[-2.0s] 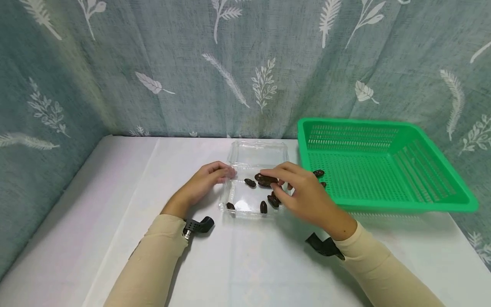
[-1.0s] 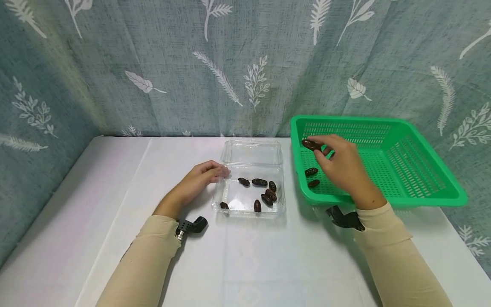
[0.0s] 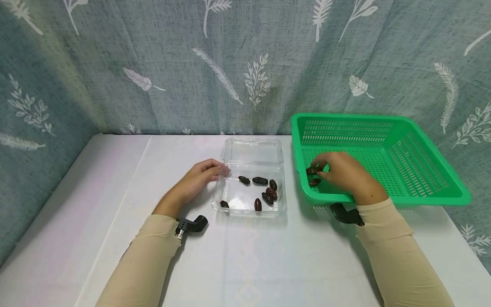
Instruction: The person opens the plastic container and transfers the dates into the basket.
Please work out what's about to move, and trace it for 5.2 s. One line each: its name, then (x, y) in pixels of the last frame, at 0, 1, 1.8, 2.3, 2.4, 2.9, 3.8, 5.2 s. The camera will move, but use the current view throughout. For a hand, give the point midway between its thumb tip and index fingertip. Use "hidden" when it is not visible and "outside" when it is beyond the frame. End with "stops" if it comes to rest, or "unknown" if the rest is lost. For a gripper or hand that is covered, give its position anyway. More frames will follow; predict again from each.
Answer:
dark brown date: (315, 170) (313, 179) stops
dark brown date: (224, 204) (224, 204) (224, 204) (224, 204) (224, 204) (224, 204) (226, 207) (233, 186)
right hand: (307, 171) (305, 178) (293, 154) (243, 175) (235, 179) (222, 193) (222, 208) (227, 185)

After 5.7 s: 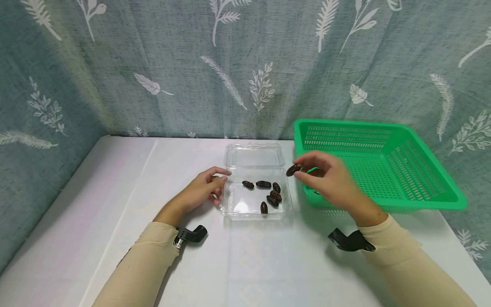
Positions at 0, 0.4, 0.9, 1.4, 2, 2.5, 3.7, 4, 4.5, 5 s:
dark brown date: (294, 170) (319, 173) (317, 174) (316, 178) stops
right hand: (287, 170) (315, 172) (312, 177) (311, 179) (308, 161) (269, 169) (238, 187) (240, 189) (240, 193) (237, 186)

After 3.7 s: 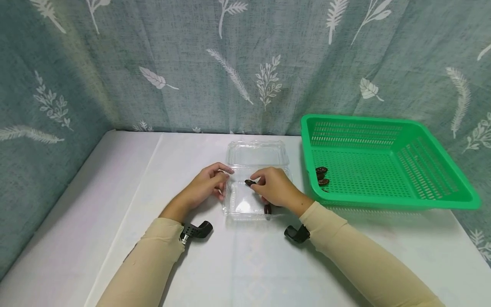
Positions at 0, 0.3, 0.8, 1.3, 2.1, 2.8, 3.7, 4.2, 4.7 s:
dark brown date: (250, 182) (251, 184) (250, 188) (247, 181) (283, 170) (325, 145) (321, 165) (322, 172) (322, 171)
right hand: (244, 184) (246, 185) (246, 190) (243, 183) (278, 173) (317, 146) (313, 167) stops

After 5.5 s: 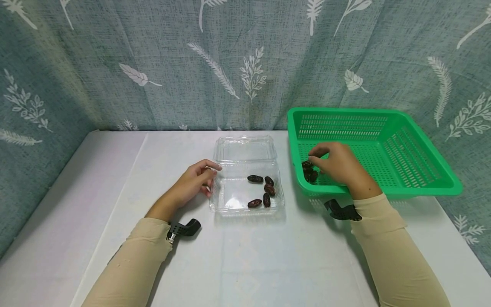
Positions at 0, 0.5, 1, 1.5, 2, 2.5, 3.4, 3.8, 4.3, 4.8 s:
dark brown date: (266, 200) (266, 200) (266, 200) (266, 200) (266, 200) (257, 202) (260, 204) (260, 208) stops
right hand: (302, 158) (291, 149) (258, 179) (245, 192) (248, 191) (249, 193) (253, 198) (252, 201) stops

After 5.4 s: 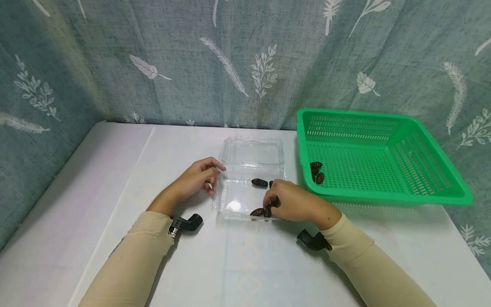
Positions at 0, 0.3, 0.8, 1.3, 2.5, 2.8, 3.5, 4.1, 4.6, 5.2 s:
dark brown date: (267, 212) (267, 213) (265, 207) (262, 194) (286, 164) (304, 152) (320, 157) (317, 166) stops
dark brown date: (258, 212) (258, 212) (254, 209) (246, 212) stops
right hand: (262, 208) (264, 210) (259, 204) (255, 191) (279, 164) (297, 151) (314, 156) (311, 167) (310, 169) (306, 147)

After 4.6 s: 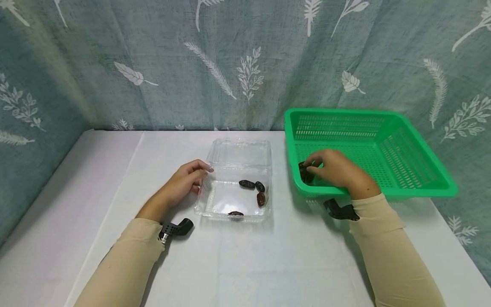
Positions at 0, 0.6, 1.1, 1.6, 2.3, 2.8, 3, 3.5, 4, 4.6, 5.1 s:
dark brown date: (261, 199) (261, 199) (261, 199) (261, 199) (258, 201) (259, 206) (259, 209) (257, 212) (257, 215) stops
right hand: (299, 168) (293, 147) (257, 178) (244, 192) (248, 195) (252, 199) (253, 202) (253, 204) (254, 208) (249, 213) (249, 214)

